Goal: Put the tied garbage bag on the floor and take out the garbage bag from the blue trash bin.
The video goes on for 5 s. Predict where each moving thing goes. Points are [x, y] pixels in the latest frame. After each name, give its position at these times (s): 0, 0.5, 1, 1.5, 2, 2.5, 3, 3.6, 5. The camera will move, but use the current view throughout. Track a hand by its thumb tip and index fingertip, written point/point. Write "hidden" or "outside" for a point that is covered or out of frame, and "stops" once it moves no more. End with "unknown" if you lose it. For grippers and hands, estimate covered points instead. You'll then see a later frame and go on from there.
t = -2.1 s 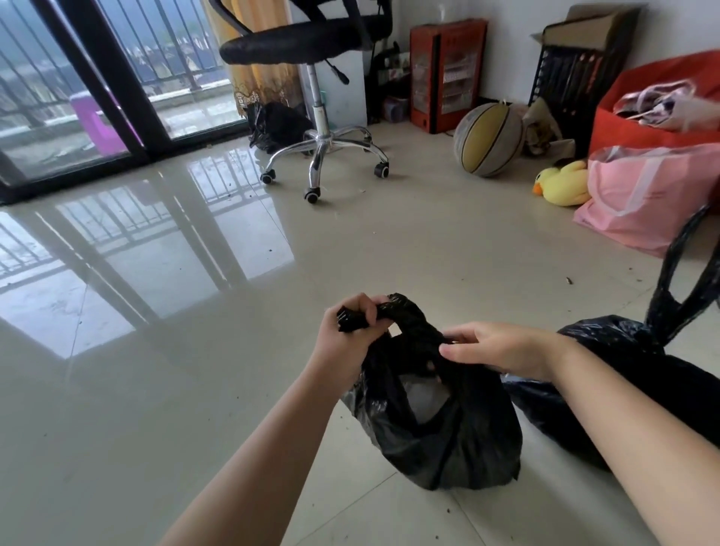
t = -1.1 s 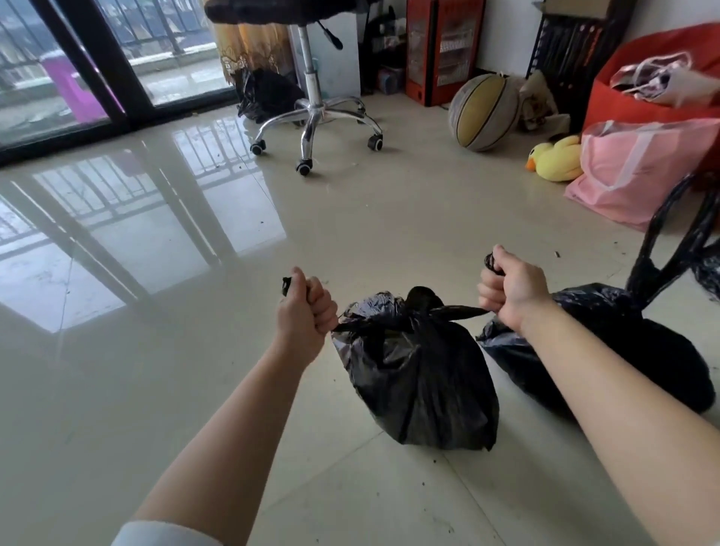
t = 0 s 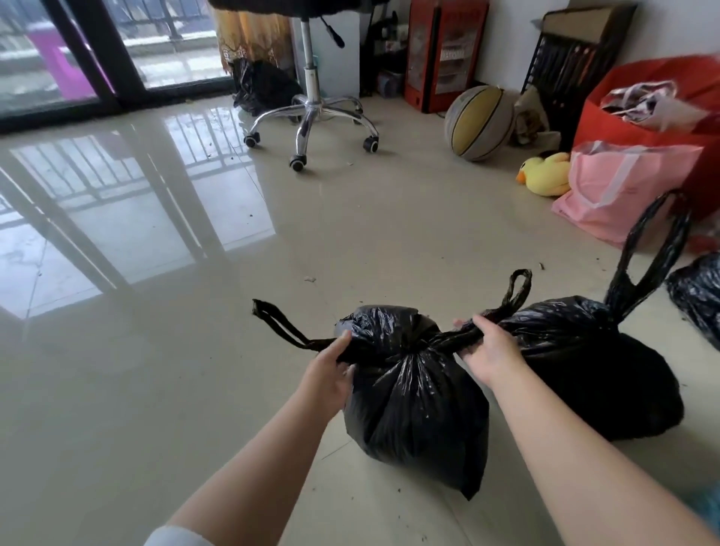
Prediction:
small black garbage bag: [414, 394] [406, 377] [410, 408] [382, 412] [377, 409] [404, 409] [402, 391] [429, 428] [417, 430]
left hand: [352, 334]/[361, 335] [332, 314]/[340, 333] [402, 325]/[408, 353] [400, 361]/[377, 347] [382, 331]/[371, 351] [378, 335]/[391, 338] [378, 378]/[368, 362] [364, 337]/[364, 329] [386, 374]/[379, 363]
right hand: [470, 316]/[465, 320] [465, 300]/[461, 316] [457, 315]/[446, 336] [436, 322]/[438, 328] [437, 331]/[428, 304] [416, 341]/[436, 368] [428, 348]/[423, 338] [405, 362]/[414, 371] [410, 348]/[395, 323]

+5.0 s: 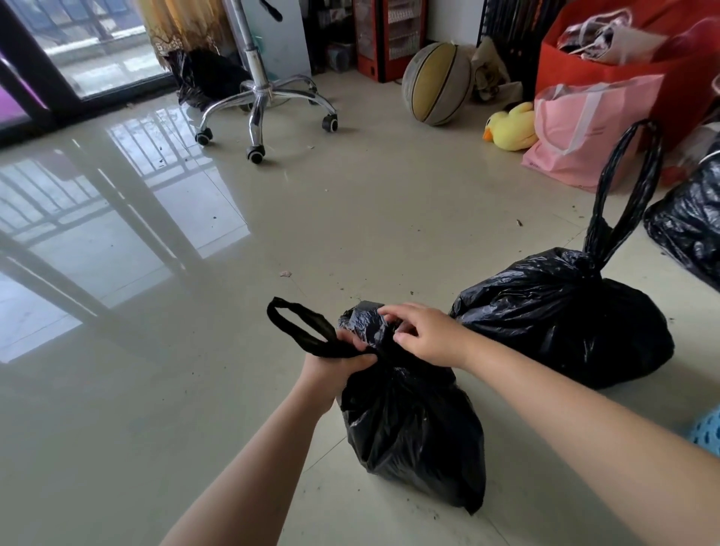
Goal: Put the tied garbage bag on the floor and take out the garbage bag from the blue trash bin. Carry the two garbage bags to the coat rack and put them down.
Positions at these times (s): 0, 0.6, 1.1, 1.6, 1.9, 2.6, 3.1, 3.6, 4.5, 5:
small black garbage bag: [411, 414] [407, 419] [403, 422] [424, 412] [439, 342] [448, 255] hidden hidden hidden hidden
tied black garbage bag: [565, 317] [565, 317] [565, 317] [565, 317] [565, 317] [598, 262] hidden hidden hidden hidden
left hand: [372, 361]/[361, 353] [307, 303]/[307, 343] [342, 328]/[336, 351] [384, 217]/[397, 235] [442, 149]/[451, 174] [451, 108]/[439, 122] unknown
right hand: [391, 331]/[373, 308] [430, 364]/[442, 374] [437, 377]/[443, 384] [520, 267]/[519, 263] [608, 164]/[629, 112] [563, 89]/[589, 123] unknown

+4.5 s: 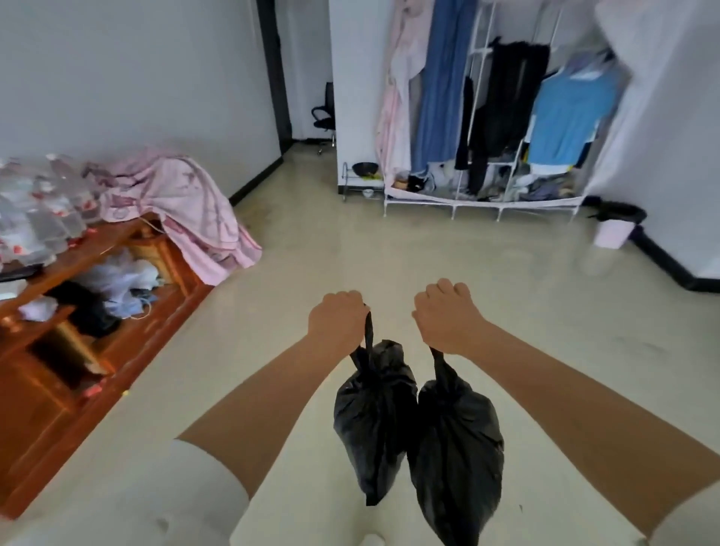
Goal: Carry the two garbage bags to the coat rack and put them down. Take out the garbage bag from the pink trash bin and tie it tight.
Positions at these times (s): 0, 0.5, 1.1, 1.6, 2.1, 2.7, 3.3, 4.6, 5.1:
small black garbage bag: [375, 417] [459, 259] [540, 192] [559, 161] [568, 156] [561, 192] [554, 212] [563, 218] [563, 218]
tied black garbage bag: [456, 456] [506, 289] [578, 193] [592, 158] [593, 160] [580, 190] [576, 208] [601, 213] [601, 213]
left hand: [353, 308]/[349, 307] [508, 181]/[498, 187] [560, 130]/[551, 136] [583, 112]/[580, 116] [586, 124]/[581, 127] [572, 171]/[569, 174] [567, 193]/[563, 195] [612, 214]/[609, 217] [611, 217]/[611, 216]
right hand: [416, 311]/[429, 309] [547, 187]/[549, 192] [589, 127]/[588, 130] [610, 112]/[611, 110] [605, 124]/[605, 129] [589, 174]/[589, 177] [587, 196]/[588, 199] [620, 221]/[625, 218] [621, 218]/[623, 216]

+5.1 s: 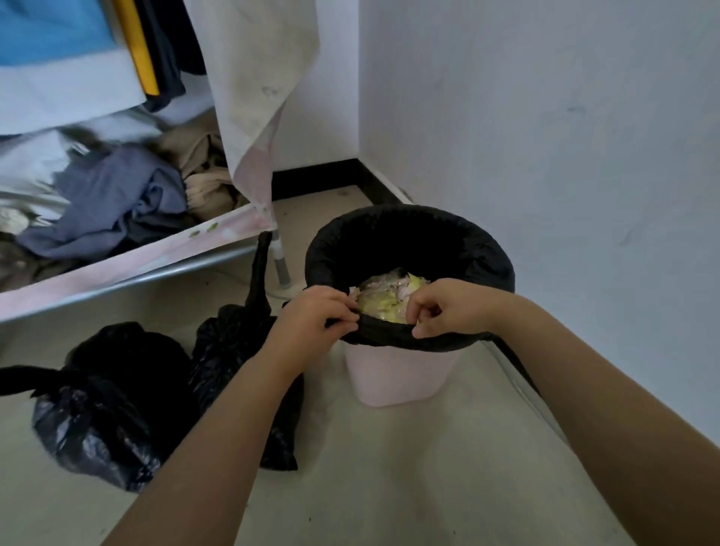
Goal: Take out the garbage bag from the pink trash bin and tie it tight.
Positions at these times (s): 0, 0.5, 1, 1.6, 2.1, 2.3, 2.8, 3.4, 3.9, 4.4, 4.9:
black garbage bag with food scraps: [407, 276] [409, 269] [410, 269] [410, 264] [408, 266] [414, 264] [413, 271] [411, 225] [352, 33] outside outside
left hand: [353, 324]/[356, 316] [364, 283]/[361, 264] [372, 273]/[369, 273] [364, 302]/[362, 295] [310, 284]/[310, 282] [319, 269]/[323, 271] [345, 219]/[346, 222] [329, 17]/[340, 7] unknown
right hand: [406, 333]/[409, 328] [415, 271]/[415, 276] [401, 312]/[422, 309] [501, 290]/[509, 271] [517, 276]/[513, 290] [533, 262]/[544, 257] [507, 269]/[511, 272] outside unknown

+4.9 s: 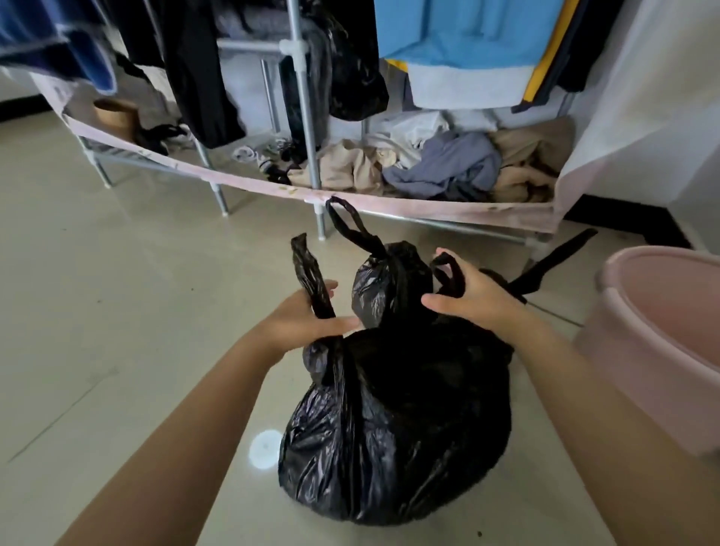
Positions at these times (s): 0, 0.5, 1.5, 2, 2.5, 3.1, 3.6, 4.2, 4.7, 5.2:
black garbage bag with food scraps: [394, 422] [408, 420] [373, 403] [378, 422] [373, 435] [377, 418] [376, 423] [381, 412] [391, 432] [398, 436]
left hand: [362, 320]/[355, 288] [332, 305]/[351, 315] [292, 319]/[287, 323] [338, 362]/[329, 358] [327, 317]/[352, 356] [344, 335]/[353, 344] [337, 344]/[335, 347] [304, 284]/[347, 307] [303, 362]/[289, 398] [293, 366]/[301, 377]
right hand: [414, 297]/[424, 251] [474, 279]/[465, 315] [456, 283]/[440, 298] [392, 305]/[394, 334] [368, 382]/[372, 386] [395, 314]/[377, 347] [395, 342]/[398, 351] [444, 262]/[446, 292] [485, 328]/[500, 348] [458, 363]/[450, 361]

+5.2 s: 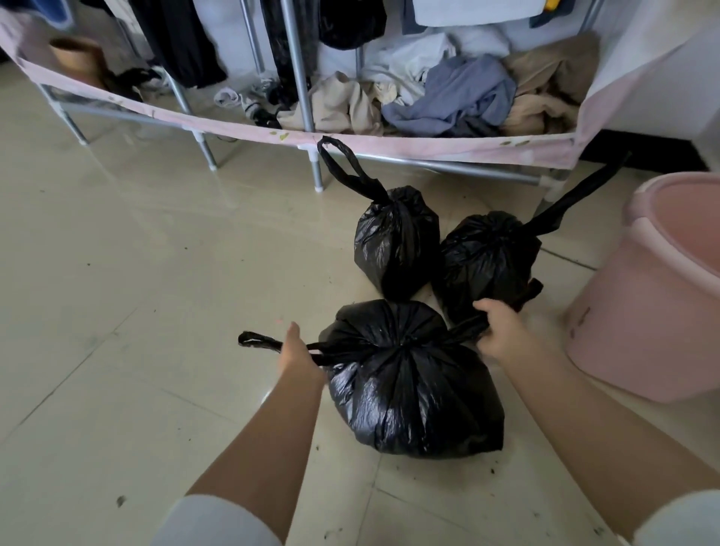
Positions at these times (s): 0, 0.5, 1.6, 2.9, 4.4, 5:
black garbage bag with food scraps: [411, 381] [417, 382] [393, 403] [406, 388] [415, 394] [423, 392]
left hand: [298, 316]/[307, 327] [342, 309]/[347, 322] [428, 355]/[380, 324] [389, 317]/[405, 330] [357, 317]/[358, 294] [384, 333]/[380, 334]
right hand: [472, 306]/[463, 305] [471, 285]/[459, 308] [472, 297]/[476, 303] [420, 304]/[454, 313] [393, 345]/[414, 355] [419, 352]/[441, 358]

